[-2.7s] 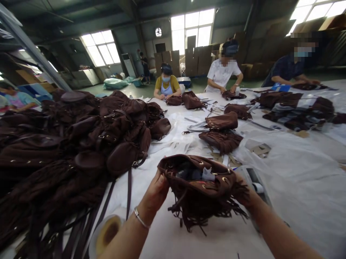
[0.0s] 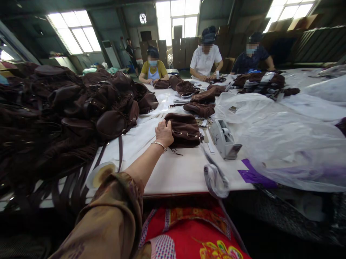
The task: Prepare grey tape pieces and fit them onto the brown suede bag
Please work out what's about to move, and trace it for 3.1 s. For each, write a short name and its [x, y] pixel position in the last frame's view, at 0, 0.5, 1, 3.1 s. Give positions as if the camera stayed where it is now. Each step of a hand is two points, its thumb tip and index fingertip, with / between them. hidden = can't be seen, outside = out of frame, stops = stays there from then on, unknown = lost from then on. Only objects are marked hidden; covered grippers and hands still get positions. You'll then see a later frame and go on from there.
long grey tape-wrapped strap: hidden [230, 202] [220, 214] [192, 178]
left hand: [171, 134]/[171, 122] [225, 202]/[218, 188] [204, 201]/[208, 205] [170, 212]/[168, 224]

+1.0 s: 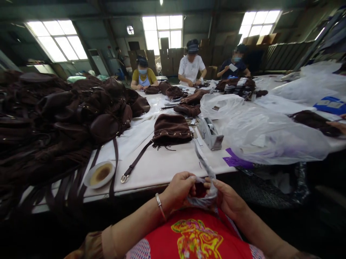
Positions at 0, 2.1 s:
long grey tape-wrapped strap: [208, 191] [184, 166]
left hand: [195, 180]/[198, 184] [166, 192]/[165, 202]
right hand: [210, 181]/[206, 178] [195, 133]/[191, 134]

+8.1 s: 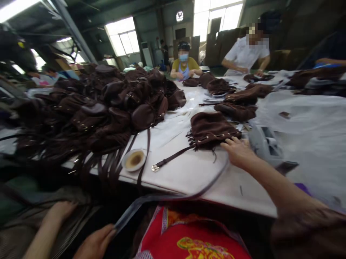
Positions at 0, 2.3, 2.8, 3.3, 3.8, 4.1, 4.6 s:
long grey tape-wrapped strap: [173, 199] hidden [187, 184] [177, 206] [187, 213] [188, 217] [187, 214]
right hand: [230, 150]/[220, 147] [201, 173]/[190, 161] [189, 195]/[192, 205] [188, 193]/[187, 186] [194, 167]/[198, 170] [193, 167]/[192, 163] [196, 166]/[194, 171]

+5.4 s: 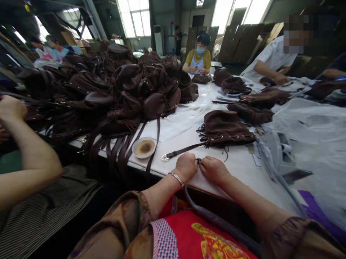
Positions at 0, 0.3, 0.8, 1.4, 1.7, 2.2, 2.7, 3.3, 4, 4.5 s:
long grey tape-wrapped strap: [194, 203] [195, 204] [194, 201] [206, 195] [205, 193] [206, 188] [202, 172] [203, 165] stops
left hand: [197, 160]/[194, 162] [199, 165]/[197, 166] [202, 166]/[201, 166] [203, 169]/[200, 167] [203, 165]/[202, 165] [201, 167]/[199, 166] stops
right hand: [202, 163]/[203, 167] [202, 167]/[200, 168] [205, 166]/[204, 164] [206, 164]/[205, 170] [207, 165]/[208, 164] [204, 164]/[205, 168] [205, 161]/[208, 163] [207, 164]/[210, 164] [206, 165]/[210, 165] [207, 167]/[205, 166]

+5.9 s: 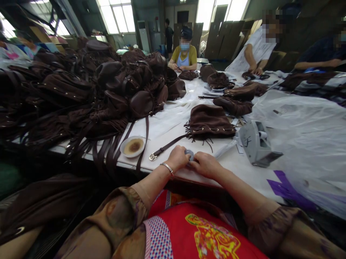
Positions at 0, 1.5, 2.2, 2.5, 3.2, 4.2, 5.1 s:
long grey tape-wrapped strap: [189, 155] [193, 161] [195, 164] [192, 164] [191, 159] [184, 158] [183, 156]
left hand: [190, 155]/[186, 156] [193, 169]/[194, 162] [188, 168]/[193, 167] [187, 165]/[193, 165] [192, 168]/[190, 166] [174, 164]/[173, 164] [182, 165]/[181, 165]
right hand: [192, 161]/[195, 163] [197, 165]/[197, 168] [211, 169]/[205, 166] [198, 164]/[192, 163] [197, 166]/[192, 162] unknown

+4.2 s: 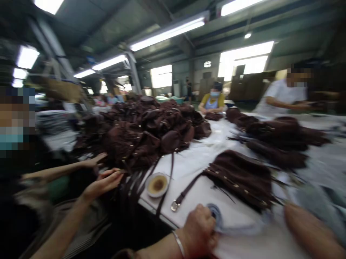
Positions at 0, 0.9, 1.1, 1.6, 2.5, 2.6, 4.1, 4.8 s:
left hand: [201, 221]/[201, 221] [212, 227]/[211, 226] [214, 222]/[216, 223] [215, 222]/[217, 222] [216, 223]/[217, 223] [216, 223]/[217, 222] [177, 179]/[179, 185] unknown

